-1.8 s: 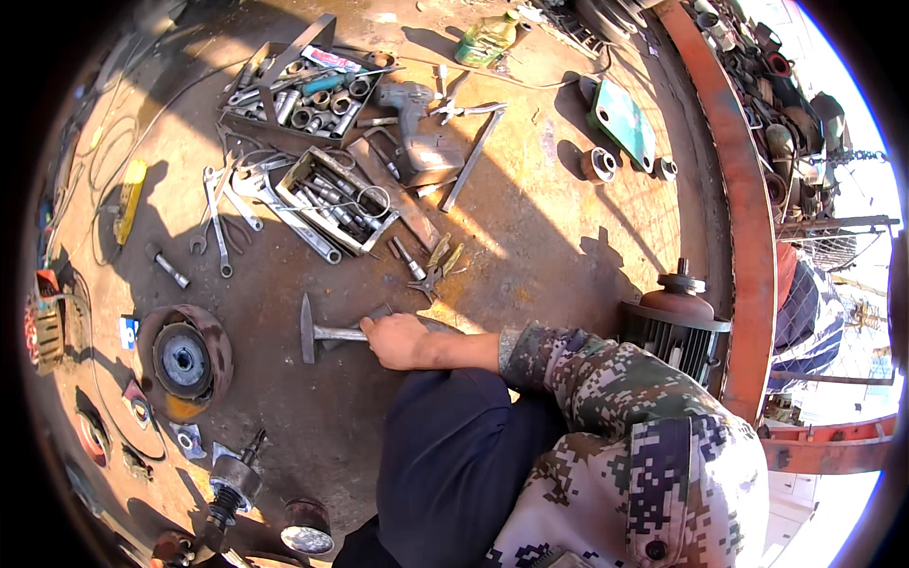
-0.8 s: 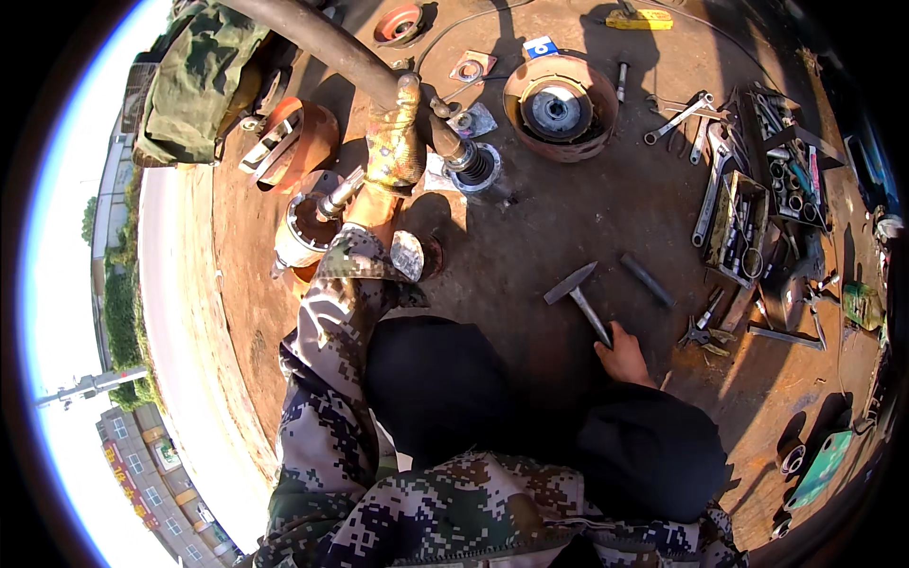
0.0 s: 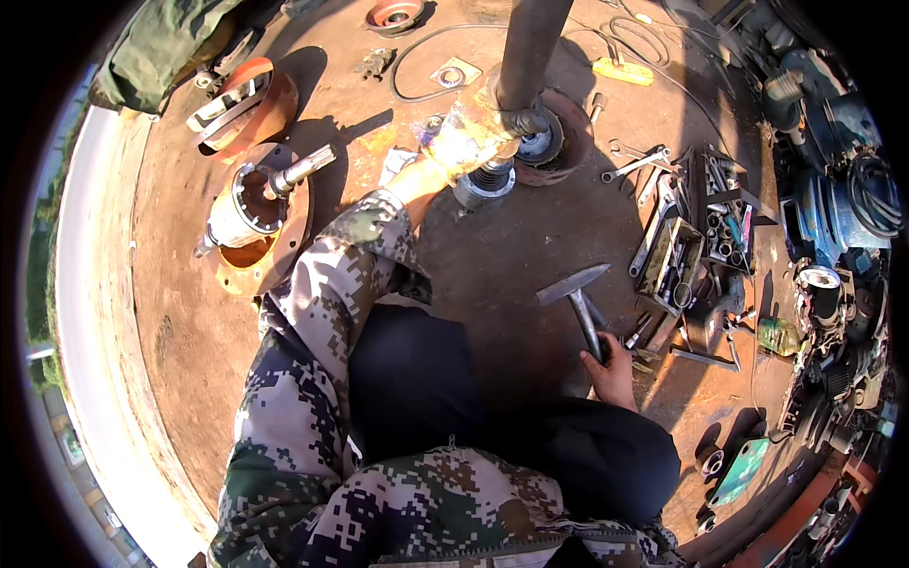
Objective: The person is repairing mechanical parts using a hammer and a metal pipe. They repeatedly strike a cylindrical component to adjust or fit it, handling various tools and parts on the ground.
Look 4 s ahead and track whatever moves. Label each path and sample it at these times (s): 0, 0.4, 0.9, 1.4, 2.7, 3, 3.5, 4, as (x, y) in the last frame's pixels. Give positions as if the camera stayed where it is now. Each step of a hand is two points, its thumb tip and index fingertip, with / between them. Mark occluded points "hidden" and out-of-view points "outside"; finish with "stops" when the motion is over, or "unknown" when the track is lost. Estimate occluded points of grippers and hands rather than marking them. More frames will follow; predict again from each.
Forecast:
metal-handled hammer: (582, 308) (713, 204) hidden hidden hidden hidden hidden hidden
long steel pipe: (533, 43) (512, 35) outside outside outside outside (513, 4) outside
rotor shaft with silver core and spring: (486, 182) (470, 174) (467, 184) (473, 182) (457, 185) (476, 184) (456, 191) (463, 176)
left hand: (499, 113)/(482, 93) (493, 131)/(477, 99) (492, 135)/(477, 88) (508, 149)/(500, 96) (502, 140)/(491, 94) (501, 142)/(491, 105) (503, 144)/(489, 99) (498, 125)/(494, 99)
right hand: (583, 352)/(593, 338) (703, 289)/(708, 265) unknown

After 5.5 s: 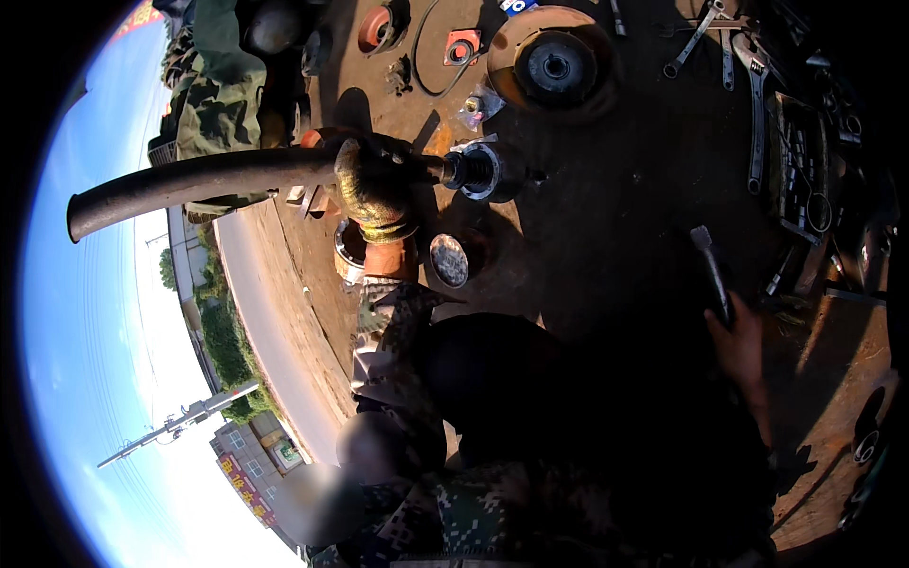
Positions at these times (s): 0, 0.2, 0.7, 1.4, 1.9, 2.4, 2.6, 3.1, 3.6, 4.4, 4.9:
metal-handled hammer: (712, 263) (722, 221) hidden hidden hidden hidden hidden (656, 265) (648, 323) (590, 73) hidden
long steel pipe: (234, 175) (234, 177) (304, 98) (340, 56) (352, 27) (345, 53) (313, 63) (269, 208) (273, 217) (270, 142) (345, 54)
rotor shaft with silver core and spring: (486, 170) (473, 170) (468, 185) (483, 179) (488, 177) (482, 178) (469, 179) (463, 180) (457, 183) (450, 188) (494, 173)
left hand: (342, 145)/(371, 148) (351, 152)/(373, 149) (412, 136)/(414, 134) (445, 110)/(435, 107) (448, 112)/(437, 108) (464, 110)/(454, 106) (427, 122)/(416, 118) (327, 175)/(338, 172) (311, 200)/(318, 196) (385, 144)/(391, 141) (449, 112)/(439, 111)
right hand: (710, 313)/(718, 298) (728, 278)/(736, 257) unknown

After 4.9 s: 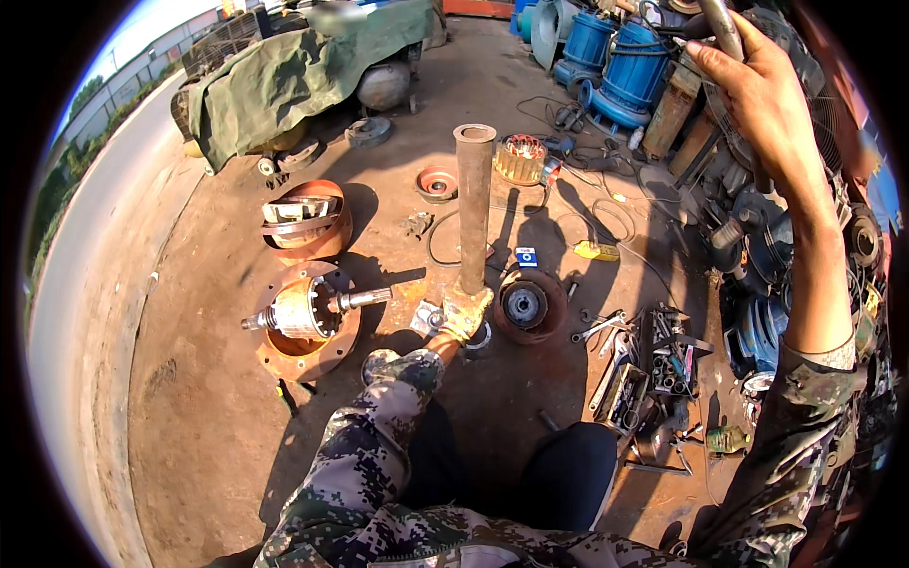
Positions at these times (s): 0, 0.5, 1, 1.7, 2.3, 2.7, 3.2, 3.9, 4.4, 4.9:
metal-handled hammer: (719, 23) outside (619, 314) (497, 478) (628, 257) (612, 61) (746, 56) (544, 429) (496, 482) (515, 447)
long steel pipe: (474, 210) (502, 212) (396, 199) (346, 239) (423, 197) (504, 220) (494, 215) (357, 219) (358, 241) (380, 206)
rotor shaft with silver core and spring: (477, 338) (479, 340) (463, 328) (425, 326) (464, 330) (482, 343) (475, 341) (449, 325) (426, 325) (463, 325)
left hand: (486, 292)/(477, 285) (483, 312)/(476, 306) (445, 265)/(448, 269) (371, 250)/(373, 256) (465, 291)/(460, 288) (500, 304)/(494, 292) (497, 300)/(491, 293) (398, 252)/(403, 255) (378, 258)/(382, 261) (419, 271)/(421, 267)
right hand: (687, 72)/(695, 65) (666, 70)/(658, 43) (599, 364)/(602, 360) (514, 503)/(514, 496) (640, 306)/(647, 299) (690, 138)/(692, 121) (702, 101)/(701, 82) (540, 461)/(545, 460) (502, 507)/(505, 494) (522, 475)/(524, 464)

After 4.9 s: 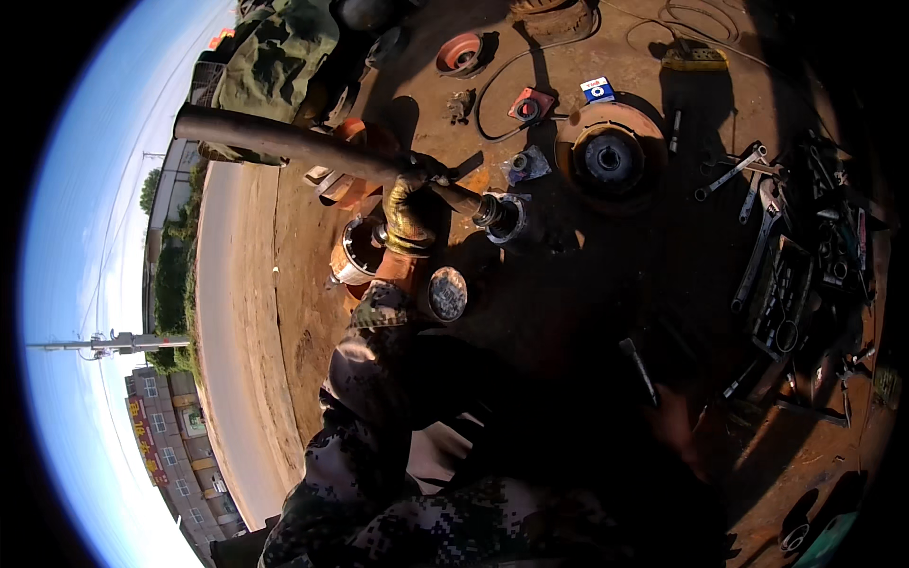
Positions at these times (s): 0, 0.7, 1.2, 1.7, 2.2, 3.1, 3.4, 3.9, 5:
metal-handled hammer: (639, 364) hidden hidden (703, 306) (669, 390) (680, 379) stops
long steel pipe: (315, 146) (449, 56) (430, 45) (365, 112) (318, 168) (328, 198) (326, 193) (341, 134) (352, 161)
rotor shaft with silver core and spring: (506, 217) (526, 228) (501, 232) (501, 218) (482, 218) (486, 234) (486, 230) (492, 212) (466, 208)
left hand: (409, 179)/(416, 171) (521, 165)/(518, 156) (503, 165)/(499, 150) (454, 146)/(463, 141) (371, 157)/(379, 158) (372, 202)/(377, 192) (366, 182)/(374, 189) (393, 135)/(403, 142) (389, 144)/(404, 147)

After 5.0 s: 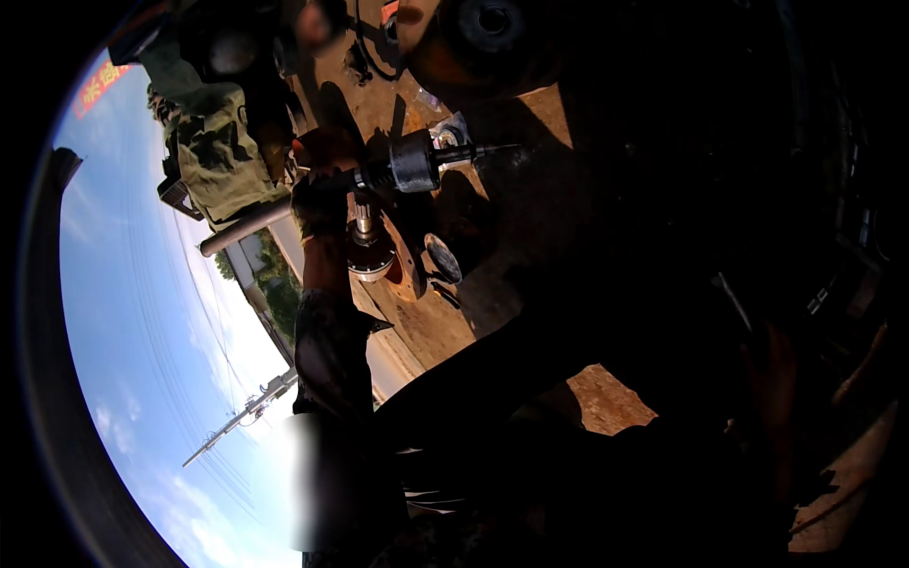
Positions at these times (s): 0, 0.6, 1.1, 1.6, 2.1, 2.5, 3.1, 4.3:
long steel pipe: (277, 209) (205, 181) (877, 268) (830, 272) (830, 296) (820, 289) stops
rotor shaft with silver core and spring: (415, 162) (428, 162) (567, 168) (616, 147) (654, 156) (630, 162) (645, 154) (634, 160)
small black ring: hidden hidden hidden (561, 140) (582, 134) (561, 140) (573, 132) hidden
left hand: (295, 170)/(313, 157) (291, 162)/(290, 136) (749, 229)/(760, 171) (792, 236)/(793, 229) (793, 253)/(791, 250) (788, 254)/(785, 251) (784, 253)/(790, 239) (646, 168)/(634, 136)
right hand: (749, 345)/(761, 319) (766, 353)/(777, 328) unknown

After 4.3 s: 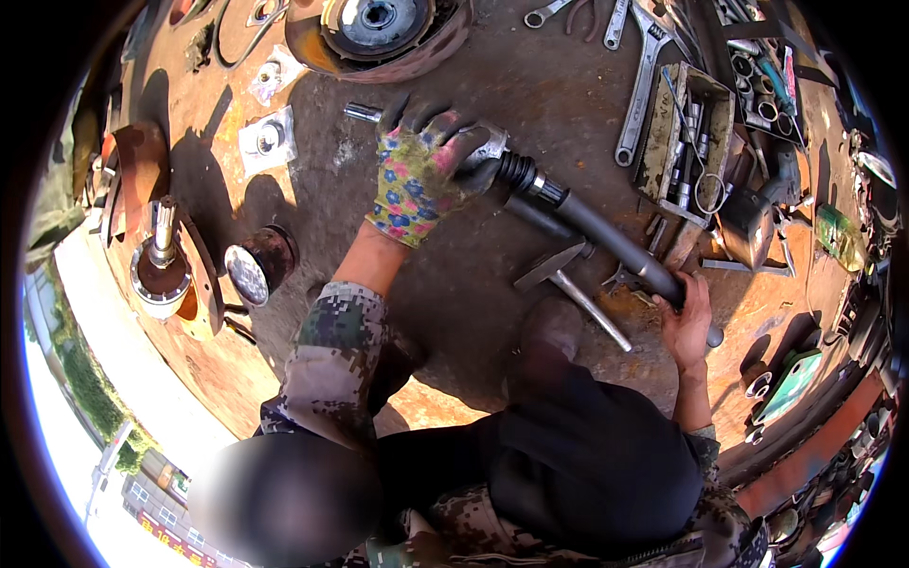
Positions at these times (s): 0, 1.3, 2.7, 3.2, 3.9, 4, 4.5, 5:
long steel pipe: (635, 257) (630, 244) (614, 293) stops
rotor shaft with silver core and spring: (476, 153) (483, 116) (490, 176) (487, 169) (492, 167) (487, 170) (478, 175) (481, 175)
small black ring: hidden hidden (357, 183) (362, 175) (362, 216) (368, 227) hidden hidden
left hand: (484, 162)/(482, 131) (501, 90)/(474, 73) (356, 185)/(355, 168) (362, 180)/(366, 167) (367, 219)/(359, 215) (371, 230)/(356, 228) (380, 231)/(368, 228) (382, 234)/(374, 227)
right hand: (661, 296)/(680, 273) (638, 307)/(660, 290) (587, 206)/(591, 189) (589, 200)/(591, 166) (589, 187)/(588, 158) (583, 186)/(580, 158) (565, 202)/(559, 183) (556, 212)/(562, 192)

